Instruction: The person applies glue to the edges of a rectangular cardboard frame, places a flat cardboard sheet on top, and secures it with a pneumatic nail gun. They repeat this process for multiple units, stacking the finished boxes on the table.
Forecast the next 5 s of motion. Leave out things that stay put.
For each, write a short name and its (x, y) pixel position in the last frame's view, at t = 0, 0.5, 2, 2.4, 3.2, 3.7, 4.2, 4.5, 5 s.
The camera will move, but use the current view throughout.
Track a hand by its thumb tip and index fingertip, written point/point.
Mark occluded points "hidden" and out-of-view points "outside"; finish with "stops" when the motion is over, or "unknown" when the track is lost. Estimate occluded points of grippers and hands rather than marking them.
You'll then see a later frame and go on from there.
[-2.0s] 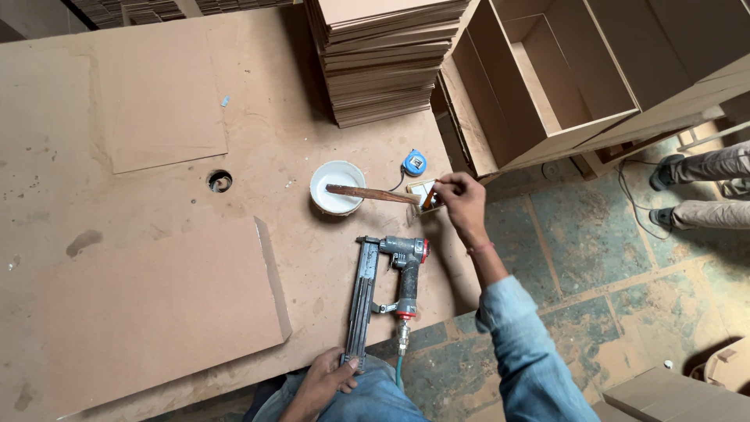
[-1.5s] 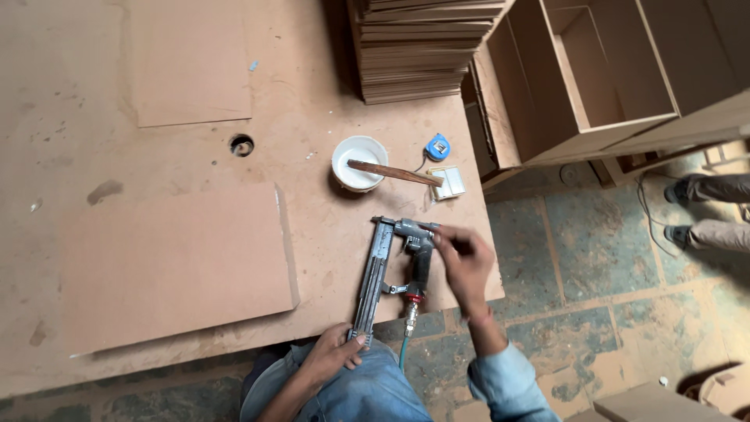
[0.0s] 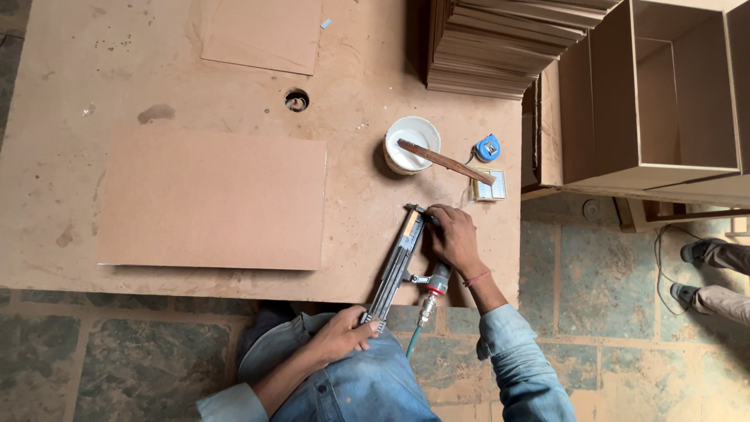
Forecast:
grey and red pneumatic nail gun: (415, 256) (415, 248) (422, 241) (424, 252) (286, 302) (283, 299) (259, 299) (231, 292) (227, 292)
closed cardboard box: (214, 199) (214, 199) (214, 199) (214, 199) (215, 184) (213, 186) (216, 186) (214, 189) (209, 189)
left hand: (377, 322)/(376, 324) (382, 299)/(380, 306) (392, 270)/(386, 269) (390, 284)/(386, 284) (152, 242)/(126, 217) (153, 246)/(130, 219) (158, 247)/(132, 219) (159, 249)/(135, 222) (157, 250)/(136, 224)
right hand: (432, 228)/(428, 211) (440, 236)/(422, 216) (431, 237)/(432, 201) (430, 268)/(433, 263) (275, 311)/(286, 321) (268, 309)/(286, 308) (245, 312)/(259, 322) (216, 306)/(233, 311) (208, 307)/(229, 316)

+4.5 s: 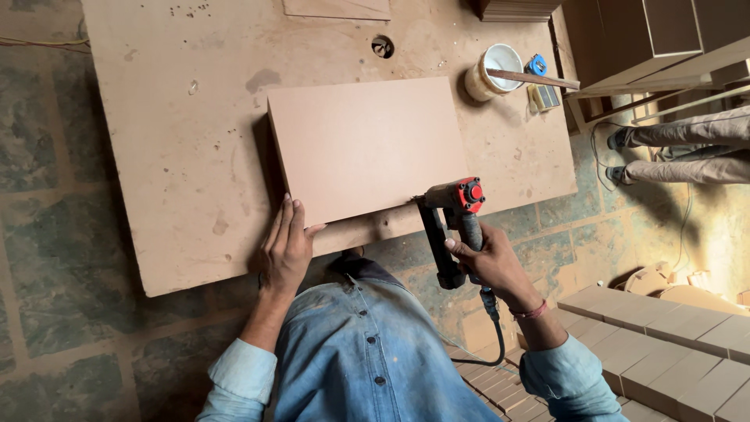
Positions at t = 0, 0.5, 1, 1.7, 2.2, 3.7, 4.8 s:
grey and red pneumatic nail gun: (452, 225) (449, 226) (408, 236) (365, 247) (375, 246) (461, 210) (401, 238)
closed cardboard box: (368, 149) (366, 149) (370, 148) (375, 147) (374, 145) (324, 129) (328, 128)
left hand: (321, 224)/(296, 201) (319, 226)/(297, 202) (321, 223)/(306, 200) (315, 225)/(313, 201) (303, 206)/(314, 182) (340, 233)/(320, 218) (321, 252)/(327, 216)
right hand: (447, 239)/(455, 242) (440, 243)/(452, 247) (402, 252)/(416, 255) (360, 267)/(376, 267) (368, 264)/(377, 264) (454, 227)/(455, 218) (400, 261)/(407, 249)

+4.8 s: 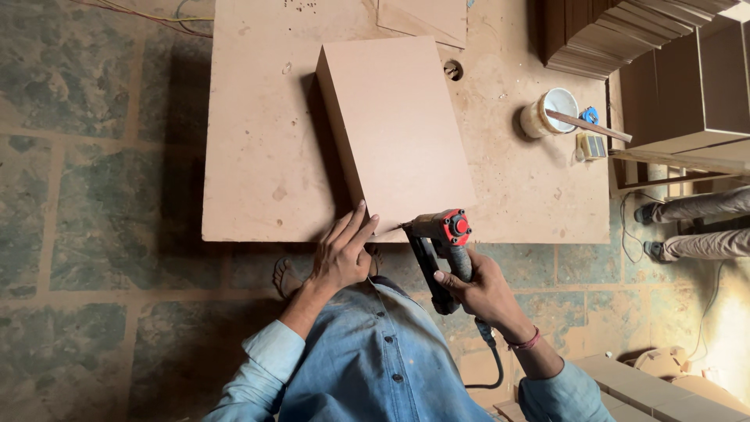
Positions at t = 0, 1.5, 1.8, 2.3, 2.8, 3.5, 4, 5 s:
grey and red pneumatic nail gun: (441, 252) (530, 271) (523, 265) (512, 263) (479, 256) (437, 245) (390, 236) (538, 243)
closed cardboard box: (396, 135) (428, 157) (432, 156) (432, 156) (426, 156) (418, 154) (411, 156) (423, 164)
left hand: (357, 247)/(373, 215) (353, 208)/(343, 183) (352, 208)/(341, 184) (353, 208)/(344, 186) (348, 207)/(342, 186) (337, 201)/(343, 189) (337, 202)/(344, 189) (349, 182)/(333, 146)
right hand: (436, 272)/(443, 264) (515, 283)/(515, 278) (505, 279)/(506, 275) (494, 275)/(499, 277) (464, 272)/(473, 276) (430, 263)/(440, 267) (387, 254)/(400, 257) (519, 243)/(524, 256)

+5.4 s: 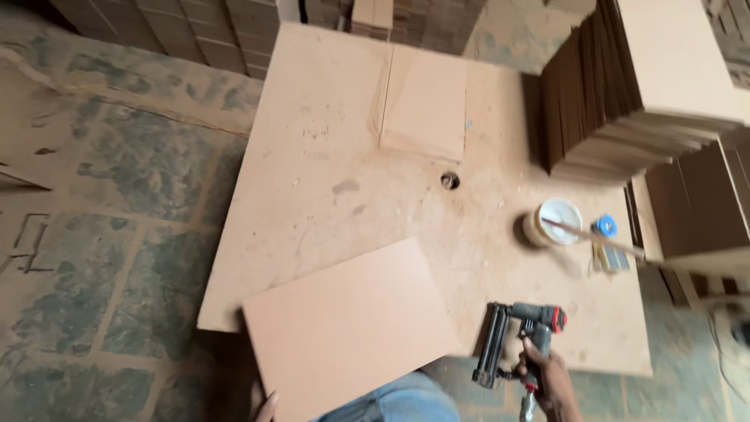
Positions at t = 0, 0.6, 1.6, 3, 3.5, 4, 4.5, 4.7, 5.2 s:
grey and red pneumatic nail gun: (518, 340) (533, 303) (549, 296) stops
closed cardboard box: (349, 331) (252, 284) (302, 78) stops
open rectangular cardboard frame: (736, 193) (736, 193) (736, 193) (382, 181) (380, 217) (376, 257) (378, 264) (382, 266) (361, 263)
wooden glue stick: (593, 237) (593, 237) (593, 237) (593, 237) (593, 237) (599, 237) (604, 232) (582, 256) (582, 289)
left hand: (275, 375)/(266, 351) (245, 345)/(242, 343) (346, 163)/(331, 150) (353, 214)/(346, 191) unknown
right hand: (527, 335)/(522, 341) (540, 290)/(552, 283) (592, 124)/(629, 101) (503, 298)/(503, 283) (551, 233)/(558, 224) (587, 249)/(589, 247) (581, 251)/(585, 246) (571, 272)/(566, 267) (576, 305)/(563, 297)

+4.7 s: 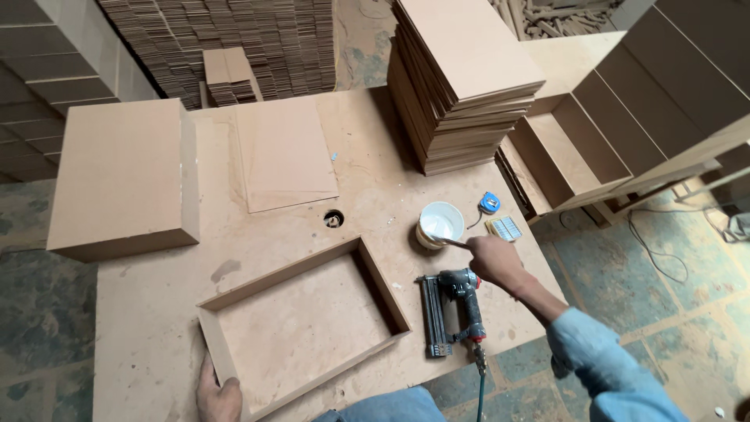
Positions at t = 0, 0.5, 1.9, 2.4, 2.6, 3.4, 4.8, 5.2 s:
open rectangular cardboard frame: (305, 328) (278, 339) (295, 318) (296, 310) (309, 301) (301, 317) (288, 302) (293, 311)
wooden glue stick: (469, 246) (484, 273) (427, 335) (394, 359) (345, 376) (326, 393) (385, 404) (339, 403)
left hand: (233, 379)/(219, 341) (191, 392)/(180, 354) (211, 381)/(196, 345) (215, 355)/(201, 328) (214, 337)/(210, 323) (254, 396)/(234, 380) (307, 380)/(288, 349) (277, 372)/(262, 358)
right hand: (477, 255)/(472, 251) (495, 282)/(483, 278) (451, 334)/(425, 323) (410, 387)/(398, 357) (378, 401)/(362, 372) (348, 399)/(341, 382) (388, 405)/(387, 385) (362, 417)/(349, 384)

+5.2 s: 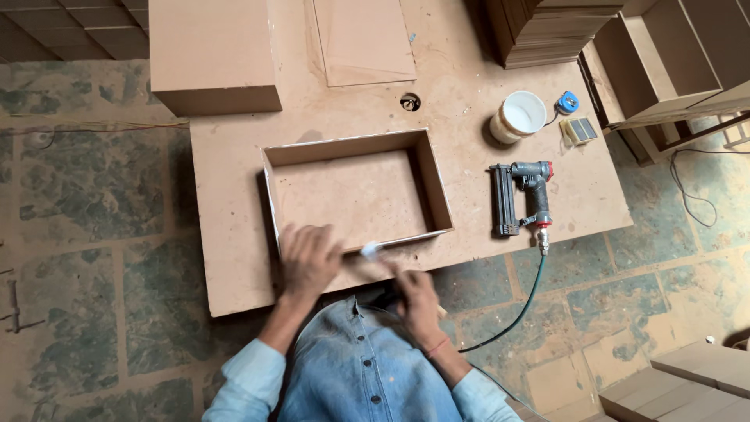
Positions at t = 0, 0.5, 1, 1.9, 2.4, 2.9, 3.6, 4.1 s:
wooden glue stick: (398, 274) (334, 292) (488, 250) (549, 139) stops
flat cardboard sheet: (364, 39) (364, 39) (364, 39) (376, 32) (356, 25) outside (383, 165) (383, 204)
left hand: (345, 240)/(331, 226) (235, 269)/(229, 259) (264, 272)/(246, 256) unknown
right hand: (414, 293)/(407, 261) (349, 312)/(328, 276) (491, 267)/(492, 242) (380, 100)/(413, 91) (377, 81)/(383, 91) (378, 21)/(381, 17) (465, 169)/(453, 139) (455, 234)/(468, 187)

